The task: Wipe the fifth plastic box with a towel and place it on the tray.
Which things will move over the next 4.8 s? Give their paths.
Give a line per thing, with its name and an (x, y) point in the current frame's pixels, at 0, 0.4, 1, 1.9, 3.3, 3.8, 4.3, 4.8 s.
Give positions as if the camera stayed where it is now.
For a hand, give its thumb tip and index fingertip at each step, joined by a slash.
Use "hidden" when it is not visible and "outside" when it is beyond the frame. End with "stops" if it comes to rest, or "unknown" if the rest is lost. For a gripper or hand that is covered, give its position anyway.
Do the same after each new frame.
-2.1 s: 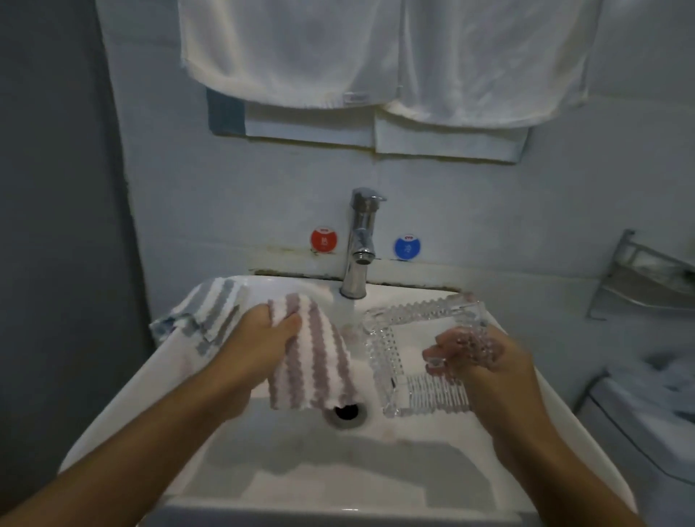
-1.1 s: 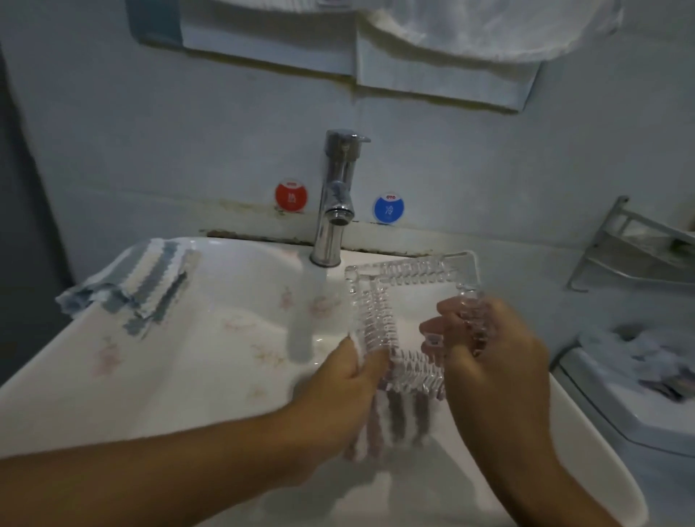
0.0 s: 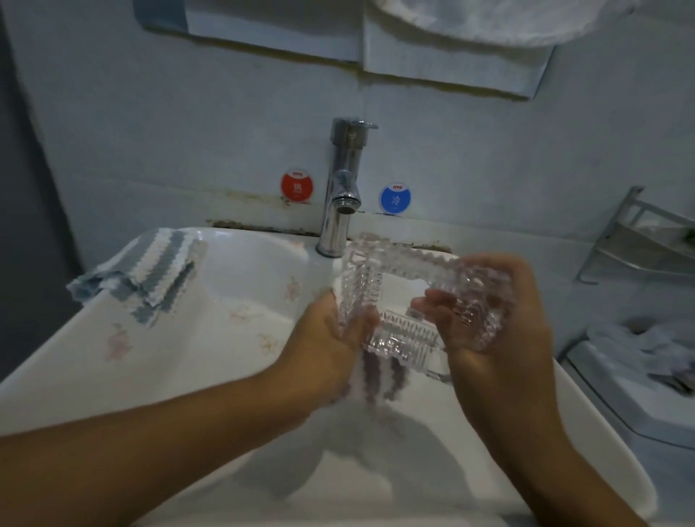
clear ribbed square box: (418, 308) (398, 325) (410, 314) (402, 306) (407, 317) (412, 315) (403, 308) (405, 322)
pink and white striped towel: (371, 369) (330, 277) (365, 367) (380, 404) (354, 359) (346, 324) (351, 361) (357, 350)
left hand: (375, 299)/(373, 307) (348, 292)/(338, 262) (377, 317)/(393, 326) (395, 330)/(390, 340) (376, 323)/(382, 324) (370, 297)/(377, 300) (361, 300)/(365, 301) (372, 307)/(375, 299)
right hand: (429, 303)/(454, 273) (426, 328)/(427, 333) (457, 328)/(443, 317) (444, 312)/(432, 314) (453, 326)/(446, 324) (466, 333)/(448, 321) (431, 318)/(447, 281) (452, 331)/(443, 328)

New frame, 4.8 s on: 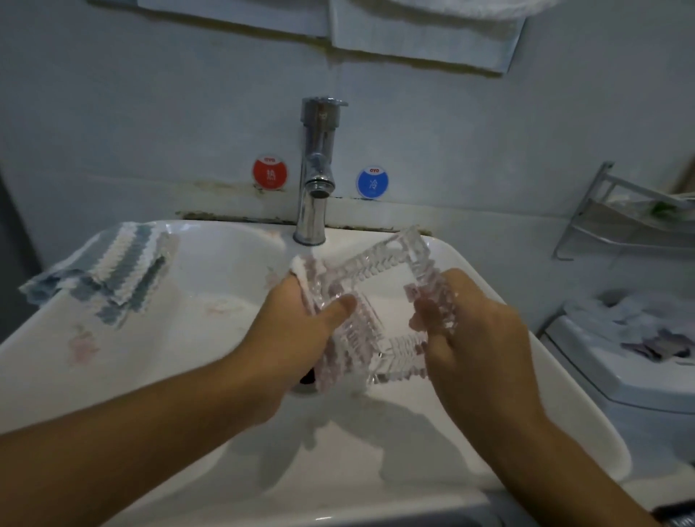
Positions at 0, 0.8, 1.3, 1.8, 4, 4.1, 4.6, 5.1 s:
clear ribbed square box: (386, 306) (401, 304) (381, 309) (394, 311) (407, 338) (406, 337) (414, 332) (413, 329)
pink and white striped towel: (339, 337) (342, 326) (363, 318) (370, 321) (385, 292) (387, 291) (387, 289) (404, 327)
left hand: (351, 293)/(354, 284) (342, 266)/(355, 277) (332, 245)/(402, 289) (335, 253)/(378, 282) (391, 309)/(398, 288) (402, 313)/(412, 295) (420, 334)/(436, 311) (409, 372)/(402, 392)
right hand: (433, 313)/(423, 309) (443, 292)/(422, 302) (405, 314)/(388, 328) (423, 308)/(399, 299) (455, 266)/(389, 285) (456, 266)/(377, 292) (466, 270)/(382, 295) (467, 271)/(387, 288)

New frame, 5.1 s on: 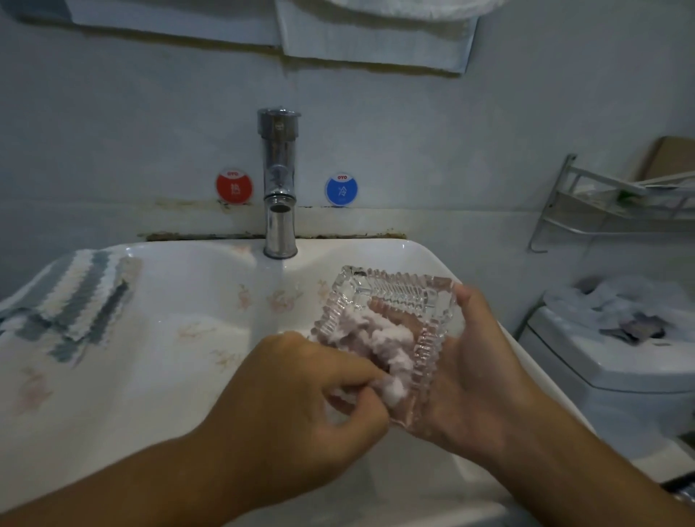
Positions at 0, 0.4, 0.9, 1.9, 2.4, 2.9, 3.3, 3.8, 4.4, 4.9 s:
clear ribbed square box: (384, 341) (377, 359) (383, 350) (379, 350) (383, 358) hidden hidden hidden (366, 344) outside
pink and white striped towel: (371, 342) (391, 356) (358, 350) (362, 345) (371, 344) hidden hidden hidden outside hidden
left hand: (378, 391)/(373, 412) (388, 320)/(420, 331) (356, 386)/(343, 410) (385, 393)/(368, 416) (360, 333)/(340, 369) unknown
right hand: (435, 277)/(356, 300) (414, 285)/(329, 327) (438, 277)/(361, 301) (427, 281)/(347, 310) (419, 287)/(347, 329) unknown

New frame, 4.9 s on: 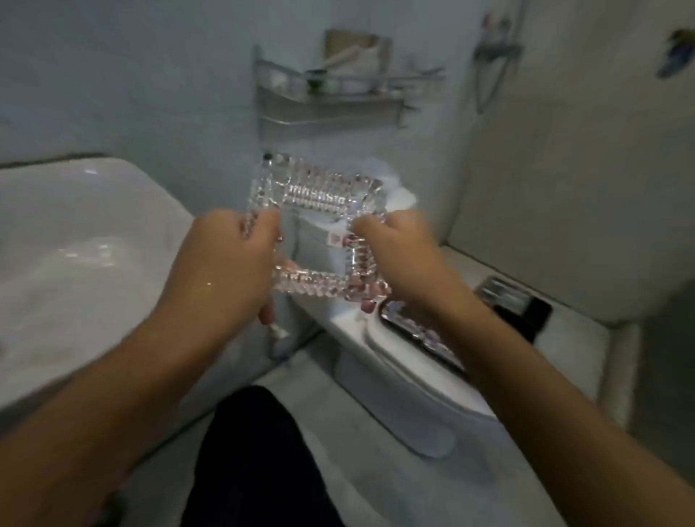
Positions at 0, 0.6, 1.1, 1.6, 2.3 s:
clear ribbed square box: (317, 228) (454, 364) (459, 326) (453, 330) (453, 330)
left hand: (271, 213)/(280, 258) (436, 340)/(430, 361) (412, 341)/(417, 348) (398, 344)/(402, 352) (393, 348)/(399, 356)
right hand: (356, 221)/(365, 254) (479, 369)/(488, 389) (484, 334)/(489, 345) (477, 332)/(482, 345) (478, 333)/(483, 347)

